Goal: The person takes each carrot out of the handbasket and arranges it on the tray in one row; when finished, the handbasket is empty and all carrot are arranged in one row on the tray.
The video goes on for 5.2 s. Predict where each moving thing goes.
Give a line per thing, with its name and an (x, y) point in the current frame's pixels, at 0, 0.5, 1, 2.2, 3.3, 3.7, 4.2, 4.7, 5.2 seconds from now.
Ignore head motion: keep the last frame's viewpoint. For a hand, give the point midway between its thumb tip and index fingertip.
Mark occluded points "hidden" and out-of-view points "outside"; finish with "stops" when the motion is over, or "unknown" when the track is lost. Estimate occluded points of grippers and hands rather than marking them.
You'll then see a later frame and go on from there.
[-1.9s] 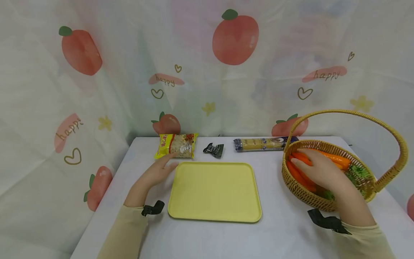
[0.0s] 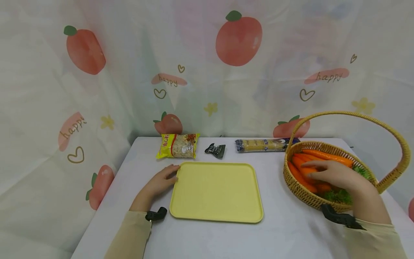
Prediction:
orange carrot with short green top: (309, 165) (311, 164) (310, 163) (229, 169) (187, 181) (183, 182) (180, 184) stops
right hand: (309, 170) (317, 163) (318, 162) (238, 169) (194, 179) (190, 181) (190, 183) (191, 184) (218, 175)

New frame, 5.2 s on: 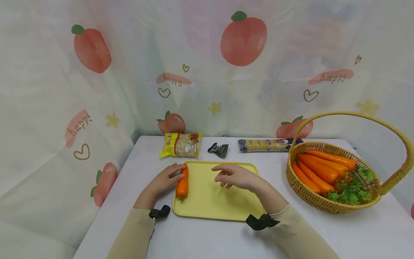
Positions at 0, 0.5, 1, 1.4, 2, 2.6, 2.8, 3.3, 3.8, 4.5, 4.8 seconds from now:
right hand: (221, 174) (279, 156) (321, 152) (326, 155) (325, 158) (323, 167) (323, 170) (324, 171) (326, 168) (330, 161) (327, 160)

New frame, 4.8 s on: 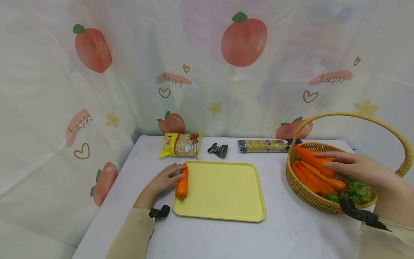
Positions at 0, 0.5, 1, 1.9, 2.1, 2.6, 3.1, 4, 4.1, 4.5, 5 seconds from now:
orange carrot with leafy top: (317, 161) (299, 159) (276, 158) (228, 167) (220, 171) (207, 176) (200, 178) (194, 180) stops
right hand: (326, 160) (310, 159) (287, 158) (237, 167) (228, 170) (214, 175) (207, 176) (203, 178) stops

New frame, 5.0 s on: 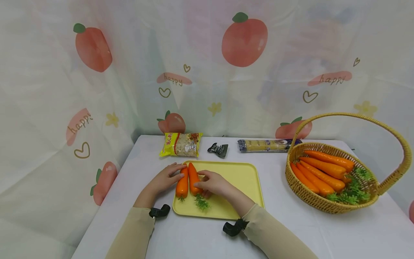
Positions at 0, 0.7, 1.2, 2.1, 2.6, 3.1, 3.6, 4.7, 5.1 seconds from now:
right hand: (203, 178) (209, 174) (249, 162) (326, 146) unknown

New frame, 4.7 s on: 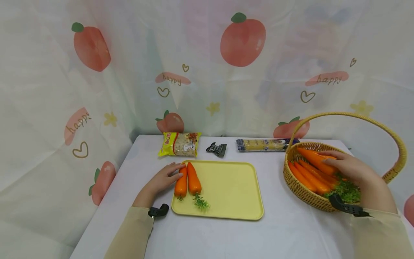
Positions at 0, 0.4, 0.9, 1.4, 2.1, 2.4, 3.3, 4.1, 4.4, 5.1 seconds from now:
orange carrot with leafy top: (319, 161) (319, 160) (315, 158) (303, 159) (267, 159) (251, 163) (214, 175) (204, 181) stops
right hand: (325, 156) (324, 154) (320, 153) (309, 155) (273, 157) (257, 161) (218, 173) (208, 179) (207, 180) (210, 178)

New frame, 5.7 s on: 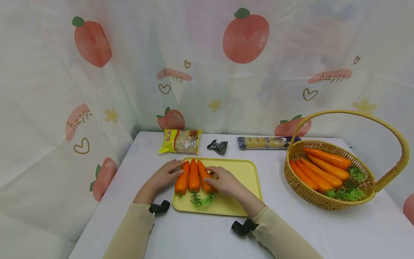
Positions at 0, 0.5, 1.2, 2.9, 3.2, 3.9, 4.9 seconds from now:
right hand: (212, 173) (227, 164) (295, 147) unknown

